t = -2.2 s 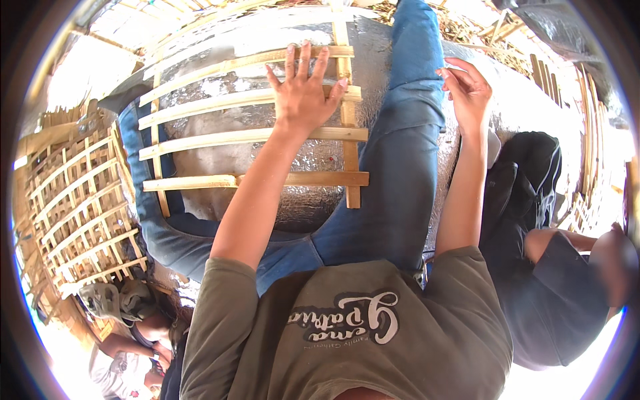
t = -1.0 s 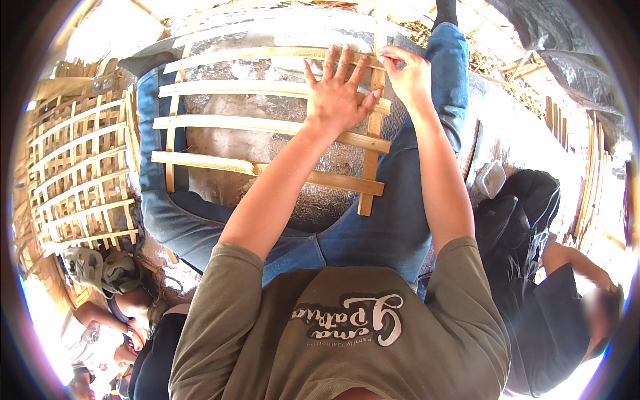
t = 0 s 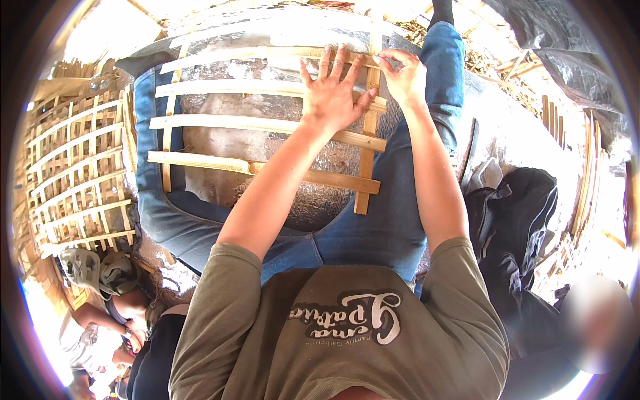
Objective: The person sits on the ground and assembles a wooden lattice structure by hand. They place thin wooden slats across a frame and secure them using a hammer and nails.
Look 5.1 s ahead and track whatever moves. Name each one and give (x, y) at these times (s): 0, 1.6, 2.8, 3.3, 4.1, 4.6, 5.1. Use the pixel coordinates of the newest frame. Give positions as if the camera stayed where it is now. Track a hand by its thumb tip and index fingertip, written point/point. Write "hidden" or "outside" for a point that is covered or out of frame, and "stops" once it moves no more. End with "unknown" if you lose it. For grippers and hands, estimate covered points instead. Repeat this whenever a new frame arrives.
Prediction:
right hand: (378, 58)/(381, 55) (377, 62)/(380, 61) (381, 62)/(379, 55) (380, 64)/(381, 54) (415, 55)/(418, 47) (412, 55)/(415, 47) (456, 175)/(461, 170)

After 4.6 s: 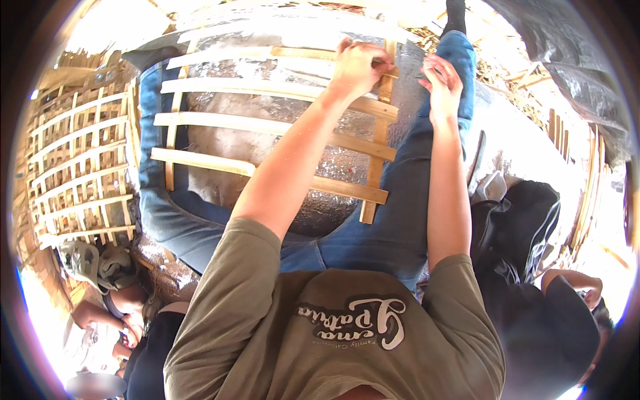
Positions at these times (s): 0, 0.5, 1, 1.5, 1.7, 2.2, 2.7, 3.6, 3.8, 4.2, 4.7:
hammer with wooden handle: hidden hidden hidden (448, 197) (450, 196) (450, 196) (484, 190) (437, 93) (431, 89) (436, 89) (430, 86)
right hand: (423, 64)/(427, 56) (461, 186)/(466, 181) (442, 202)/(446, 197) (442, 205)/(450, 201) (442, 206)/(452, 203) (443, 206)/(452, 203) (470, 200)/(472, 201) (445, 121)/(448, 107) (439, 115)/(442, 101) (438, 112)/(442, 102) (433, 110)/(436, 102)

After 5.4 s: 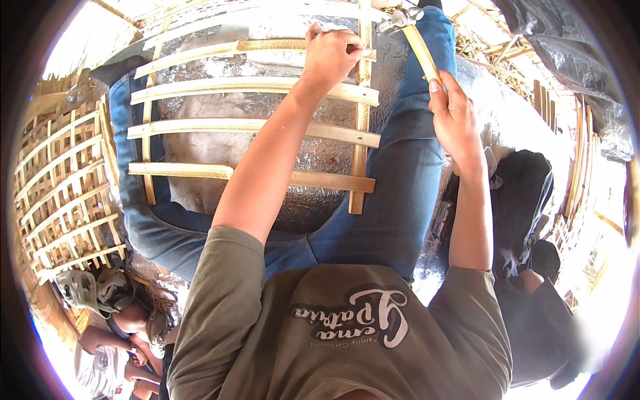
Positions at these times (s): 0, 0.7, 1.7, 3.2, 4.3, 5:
hammer with wooden handle: (425, 59) (410, 60) (396, 46) (411, 55) stops
left hand: (360, 49)/(360, 51) (364, 51)/(359, 51) (367, 53)/(361, 41) (365, 85)/(348, 43) stops
right hand: (433, 84)/(432, 86) (418, 85)/(421, 75) (371, 49)/(395, 49) (424, 73)/(426, 60) (428, 76)/(427, 58) (425, 80)/(422, 56)

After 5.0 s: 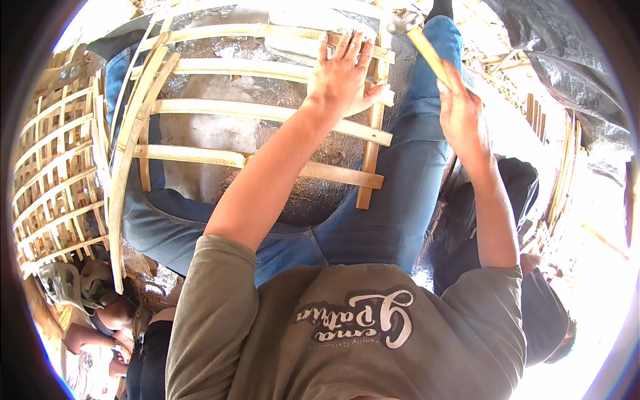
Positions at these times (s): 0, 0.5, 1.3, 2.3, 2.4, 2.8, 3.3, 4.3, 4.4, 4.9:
hammer with wooden handle: (431, 58) (435, 58) (428, 63) (453, 61) (418, 68) (448, 60) (430, 69) (420, 74) (420, 85) (441, 117)
right hand: (440, 87)/(440, 65) (441, 85)/(443, 66) (443, 84)/(443, 67) (452, 88)/(459, 66) (436, 90)/(438, 68) (444, 88)/(449, 71) (433, 97)/(437, 73) (431, 100)/(437, 80) (434, 102)/(439, 82) (440, 107)/(431, 97)

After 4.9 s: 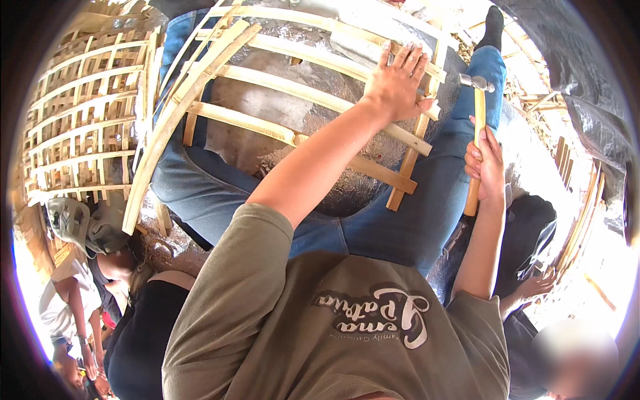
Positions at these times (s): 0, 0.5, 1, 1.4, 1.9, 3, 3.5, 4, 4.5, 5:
hammer with wooden handle: (478, 138) (470, 138) (471, 137) (473, 138) (472, 139) (471, 141) (472, 139) (469, 141) (470, 141) (468, 152)
bundle of thin wooden slats: (184, 94) (184, 94) (174, 99) (161, 107) (151, 113) (149, 111) (148, 102) (125, 86) outside (429, 100)
left hand: (432, 97)/(425, 53) (437, 89)/(427, 42) (179, 110)/(158, 101) (160, 124)/(150, 122) (131, 134)/(131, 133) (139, 108)/(143, 105) (155, 109)/(151, 109) (128, 99)/(122, 94) (323, 9)/outside (441, 135)/(466, 98)
right hand: (479, 128)/(472, 117) (478, 127)/(466, 117) (481, 129)/(467, 117) (481, 129)/(469, 119) (480, 129)/(469, 119) (477, 132)/(467, 122) (477, 129)/(467, 120) (475, 130)/(465, 120) (472, 129)/(464, 126) (474, 131)/(466, 133)

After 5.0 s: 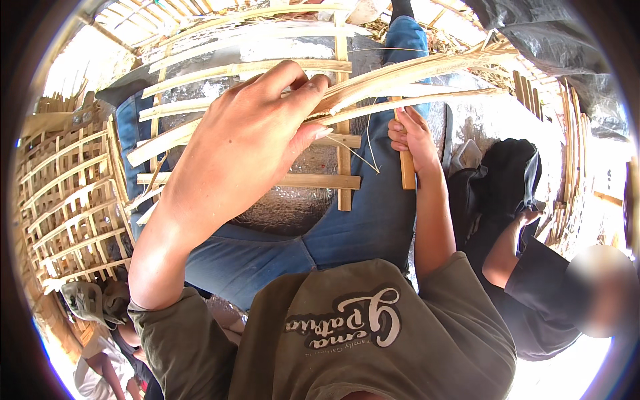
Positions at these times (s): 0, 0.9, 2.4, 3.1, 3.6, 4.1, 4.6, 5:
hammer with wooden handle: (402, 128) (400, 122) (404, 126) (402, 124) (402, 115) (400, 114) (394, 117) (392, 149)
bundle of thin wooden slats: (320, 100) (309, 106) (322, 122) (312, 117) (81, 167) (113, 153) (222, 100) (484, 49)
left hand: (313, 129)/(321, 85) (310, 124)/(311, 91) (375, 137)/(370, 107) (349, 124)/(344, 95) (85, 159)/(72, 150) (114, 161)/(106, 152) (223, 49)/(234, 49) outside
right hand: (399, 105)/(393, 110) (399, 104)/(389, 105) (404, 111)/(398, 113) (404, 106)/(397, 109) (403, 102)/(392, 98) (401, 102)/(391, 98) (391, 102)/(389, 108) (383, 114)/(382, 110)

